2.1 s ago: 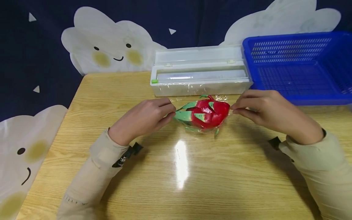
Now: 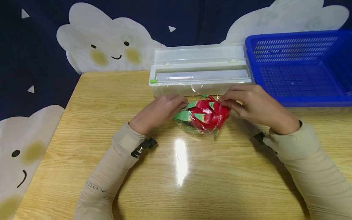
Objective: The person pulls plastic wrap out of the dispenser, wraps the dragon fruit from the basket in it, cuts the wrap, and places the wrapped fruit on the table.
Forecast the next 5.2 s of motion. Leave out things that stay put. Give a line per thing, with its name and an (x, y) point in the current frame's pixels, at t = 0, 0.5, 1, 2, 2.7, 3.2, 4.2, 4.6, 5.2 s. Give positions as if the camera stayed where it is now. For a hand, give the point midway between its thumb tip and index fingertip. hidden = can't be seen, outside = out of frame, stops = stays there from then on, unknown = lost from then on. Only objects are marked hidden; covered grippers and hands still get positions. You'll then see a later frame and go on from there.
left hand: (189, 106) (189, 106) (189, 106) (189, 105) (188, 106) (184, 112) (186, 113) (187, 112) (186, 115)
right hand: (224, 103) (222, 103) (221, 104) (225, 102) (223, 111) (221, 114) (220, 109) (220, 109) (220, 112)

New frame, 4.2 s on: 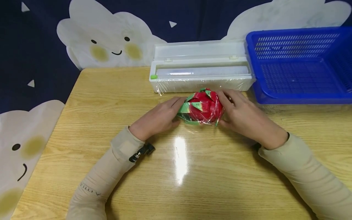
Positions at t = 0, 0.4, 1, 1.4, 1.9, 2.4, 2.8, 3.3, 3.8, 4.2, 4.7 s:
left hand: (186, 109) (187, 108) (186, 112) (186, 113) (187, 115) (186, 114) (187, 111) (187, 117) stops

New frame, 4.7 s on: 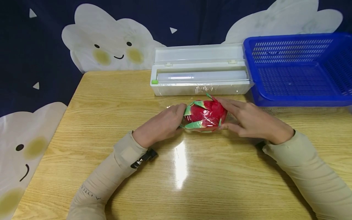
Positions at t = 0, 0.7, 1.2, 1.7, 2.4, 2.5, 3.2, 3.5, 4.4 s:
red and green dragon fruit: (204, 115) (204, 116) (204, 117) (204, 118) (204, 120) (204, 121) (204, 124) (204, 124) (204, 127)
clear plastic wrap sheet: (203, 110) (203, 111) (203, 111) (203, 112) (203, 113) (203, 114) (203, 116) stops
left hand: (186, 120) (185, 120) (184, 122) (184, 124) (186, 127) (186, 128) (187, 130) stops
right hand: (219, 113) (219, 114) (218, 116) (218, 118) (219, 119) (219, 119) (219, 124) stops

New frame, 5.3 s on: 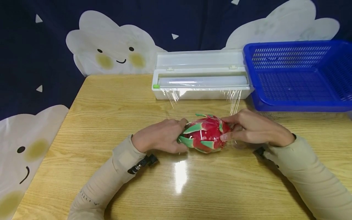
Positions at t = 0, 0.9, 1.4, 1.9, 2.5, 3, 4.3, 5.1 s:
red and green dragon fruit: (205, 134) (205, 136) (204, 135) (203, 133) (202, 131) (203, 131) (204, 129) (203, 127)
left hand: (187, 139) (187, 142) (185, 140) (181, 140) (200, 130) (202, 132) (199, 130) (199, 127)

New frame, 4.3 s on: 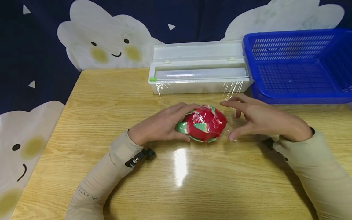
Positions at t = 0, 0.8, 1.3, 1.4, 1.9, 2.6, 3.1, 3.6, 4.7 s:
red and green dragon fruit: (202, 124) (201, 122) (199, 120) (198, 120) (197, 119) (198, 117) (200, 116) stops
left hand: (197, 125) (197, 123) (195, 119) (194, 118) (194, 118) (196, 117) (196, 118) (195, 117) (192, 116)
right hand: (226, 124) (214, 124) (210, 122) (210, 122) (208, 120) (210, 118) (212, 114) (213, 113) (214, 112)

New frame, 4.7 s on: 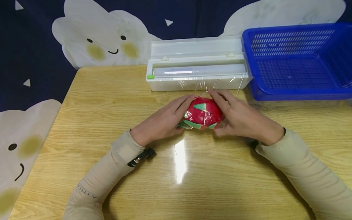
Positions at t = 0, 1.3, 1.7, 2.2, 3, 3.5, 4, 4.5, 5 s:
red and green dragon fruit: (200, 114) (201, 117) (201, 118) (202, 119) (202, 121) (202, 122) (202, 123) (202, 125) (202, 126)
clear plastic wrap sheet: (200, 108) (201, 110) (200, 111) (201, 112) (201, 113) (201, 114) stops
left hand: (190, 113) (191, 116) (191, 116) (191, 118) (192, 120) (192, 121) (192, 123) (193, 125) (193, 127)
right hand: (213, 109) (213, 113) (214, 114) (214, 115) (214, 116) (213, 118) (213, 119) stops

